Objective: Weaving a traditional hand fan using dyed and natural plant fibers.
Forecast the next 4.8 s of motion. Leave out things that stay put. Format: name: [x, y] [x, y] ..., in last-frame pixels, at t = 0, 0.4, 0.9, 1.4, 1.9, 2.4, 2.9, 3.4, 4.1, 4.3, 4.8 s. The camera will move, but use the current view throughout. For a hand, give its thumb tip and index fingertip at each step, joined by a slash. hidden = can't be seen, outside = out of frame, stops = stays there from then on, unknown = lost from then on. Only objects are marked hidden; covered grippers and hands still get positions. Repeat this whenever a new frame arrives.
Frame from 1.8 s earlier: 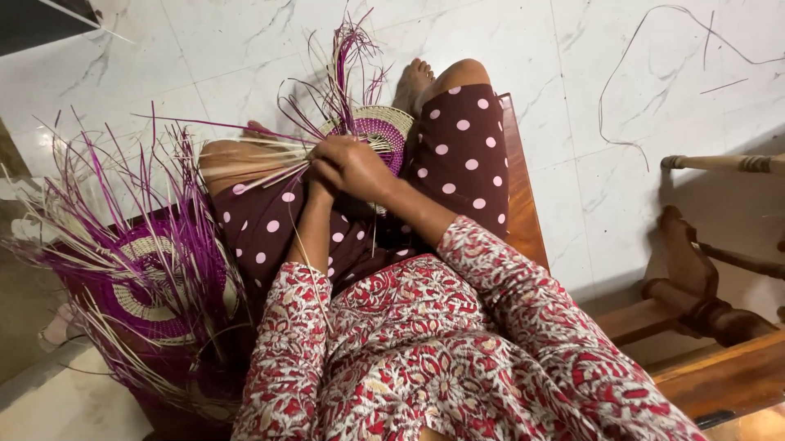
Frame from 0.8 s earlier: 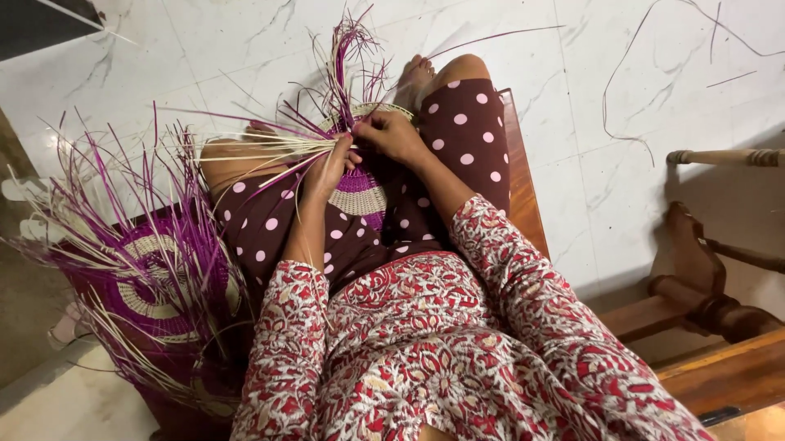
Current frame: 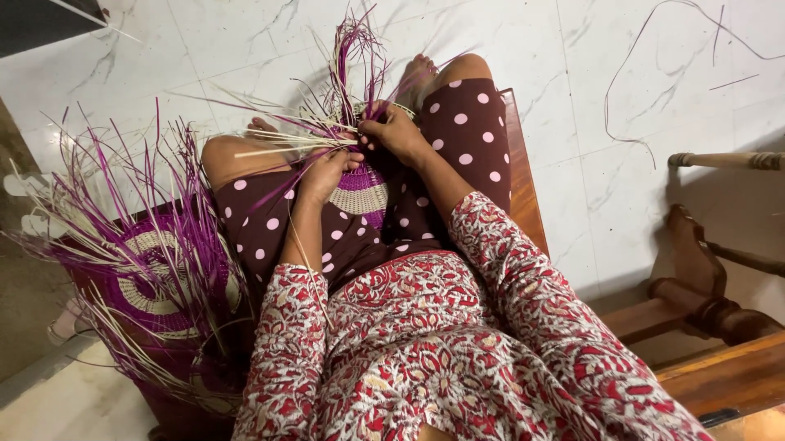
left hand: [347, 156]/[361, 158] [347, 147]/[358, 147] [352, 144]/[354, 139] [352, 148]/[352, 139] [355, 124]/[352, 127] [341, 127]/[342, 144] [343, 123]/[344, 139] [342, 123]/[347, 148] [336, 159]/[339, 162] [336, 156]/[340, 151] [351, 128]/[346, 124]
right hand: [359, 126]/[363, 118] [355, 129]/[355, 123] [354, 133]/[351, 131] [349, 133]/[353, 133] [355, 126]/[358, 128] [368, 116]/[369, 116] [359, 112]/[363, 115] [356, 122]/[358, 126] [358, 116]/[355, 112] [357, 124]/[353, 116] [354, 123]/[354, 120]

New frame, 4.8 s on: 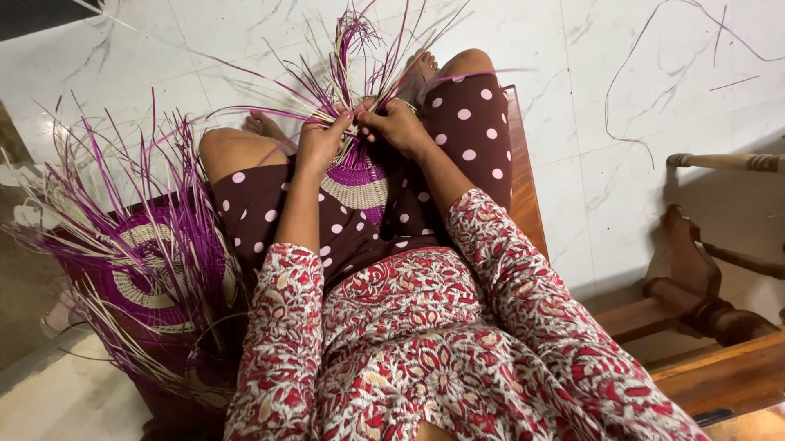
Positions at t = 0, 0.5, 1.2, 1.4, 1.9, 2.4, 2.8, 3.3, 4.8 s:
right hand: [354, 117]/[354, 114] [362, 106]/[359, 108] [362, 105]/[362, 110] [362, 101]/[361, 110] [365, 104]/[364, 113] [368, 101]/[367, 111] [373, 119]/[369, 120] [365, 124]/[370, 123] [351, 123]/[353, 122]

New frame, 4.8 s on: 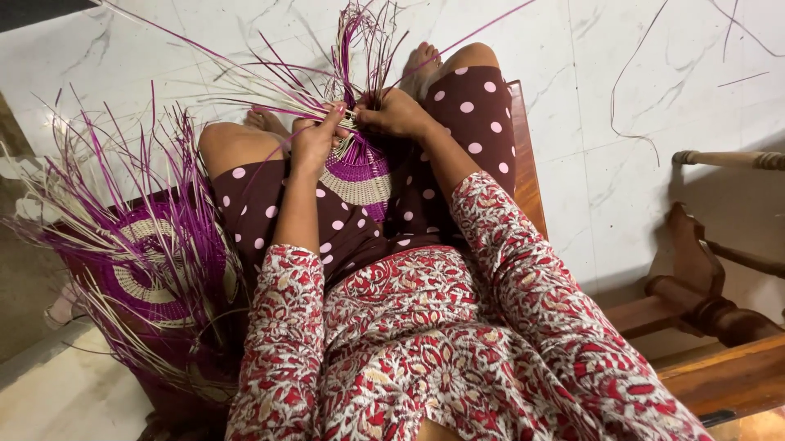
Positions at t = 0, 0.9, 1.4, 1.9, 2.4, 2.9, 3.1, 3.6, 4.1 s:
left hand: [342, 111]/[342, 109] [373, 138]/[356, 104] [336, 145]/[343, 122] [346, 128]/[345, 131] [343, 124]/[345, 120] [353, 114]/[344, 119] [353, 122]/[350, 120] [338, 113]/[347, 122] [358, 141]/[362, 142]
right hand: [353, 117]/[356, 116] [351, 119]/[358, 121] [358, 130]/[360, 118] [357, 128]/[358, 121] [353, 118]/[355, 116] [360, 96]/[362, 113] [363, 94]/[362, 110] [374, 87]/[370, 103] [357, 100]/[369, 112]

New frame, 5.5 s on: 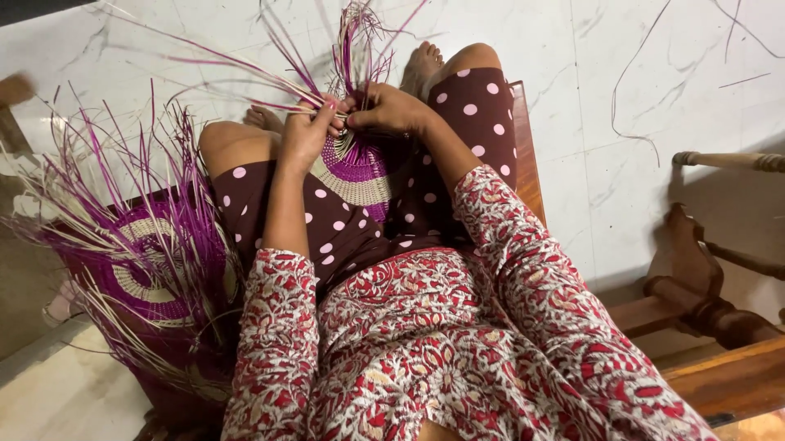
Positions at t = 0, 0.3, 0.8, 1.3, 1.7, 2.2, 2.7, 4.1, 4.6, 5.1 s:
purple and cream woven hand fan: [363, 153] [364, 149] [321, 61] [292, 54] [280, 27] [286, 24] [307, 11] [289, 32] outside outside
left hand: [333, 101]/[340, 111] [330, 100]/[335, 101] [318, 87]/[312, 66] [351, 92]/[363, 76] [319, 55]/[334, 67] [327, 55]/[310, 73] [328, 49]/[325, 57] [249, 19]/[260, 30] [320, 55]/[329, 41] [249, 37]/[258, 26]
right hand: [348, 122]/[344, 115] [342, 134]/[349, 125] [370, 5]/[372, 32] [359, 39]/[351, 44] [348, 44]/[338, 45] [335, 73]/[327, 67] [324, 64]/[320, 88] [364, 62]/[347, 5] outside [364, 45]/outside

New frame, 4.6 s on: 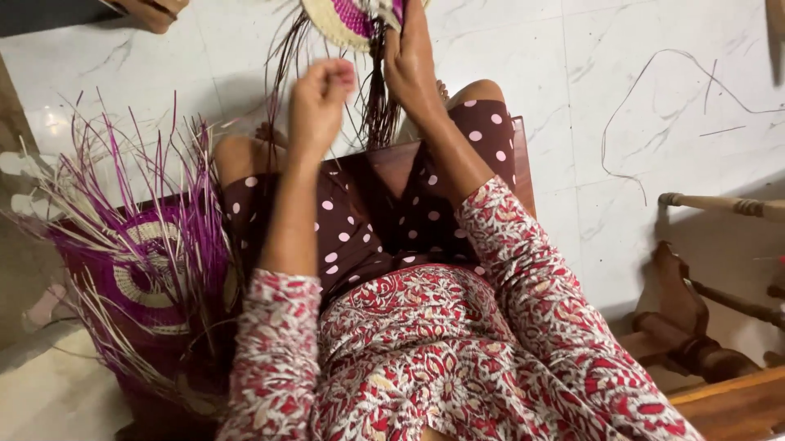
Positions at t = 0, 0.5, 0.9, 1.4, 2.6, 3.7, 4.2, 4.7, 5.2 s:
purple and cream woven hand fan: [350, 12] [343, 27] [308, 15] [306, 15] [363, 119] stops
left hand: [341, 80]/[350, 68] [273, 60]/[283, 51] [361, 71]/[374, 56] [354, 74]/[350, 60] [375, 161]/[374, 163] [379, 183]/[376, 174] [369, 170]/[366, 172] [378, 183]/[374, 181] [375, 187]/[371, 184]
right hand: [392, 24]/outside [381, 74]/[394, 19] [363, 20]/outside unknown

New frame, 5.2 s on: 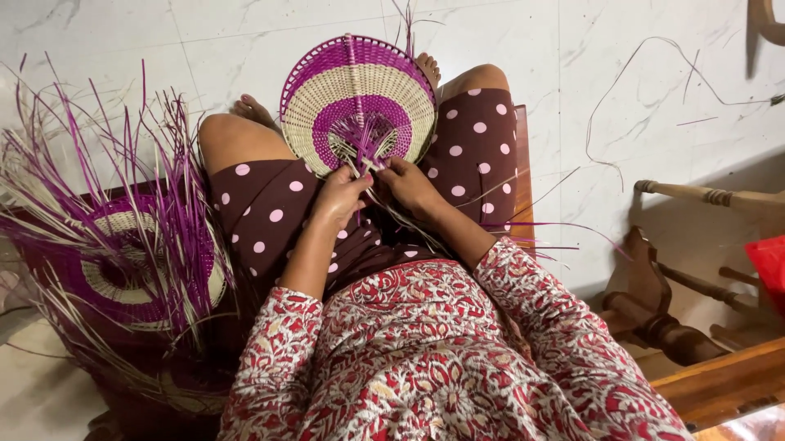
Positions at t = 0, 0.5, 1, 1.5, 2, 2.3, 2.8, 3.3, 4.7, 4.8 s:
purple and cream woven hand fan: [358, 107] [360, 110] [364, 126] [358, 127] stops
left hand: [372, 176]/[368, 172] [373, 179]/[367, 179] [379, 195]/[376, 192] [368, 198]/[368, 199] [362, 169]/[363, 170] [363, 176]/[364, 189] [363, 196]/[366, 199] [364, 183]/[363, 192] [353, 182]/[339, 185] [349, 187]/[338, 185]
right hand: [375, 174]/[376, 178] [379, 163]/[378, 168] [383, 170]/[381, 173] [377, 168]/[376, 179] [371, 172]/[376, 182] [373, 176]/[378, 184] [371, 177]/[379, 183] [370, 177]/[373, 182] [359, 178]/[363, 181] [361, 177]/[364, 181]

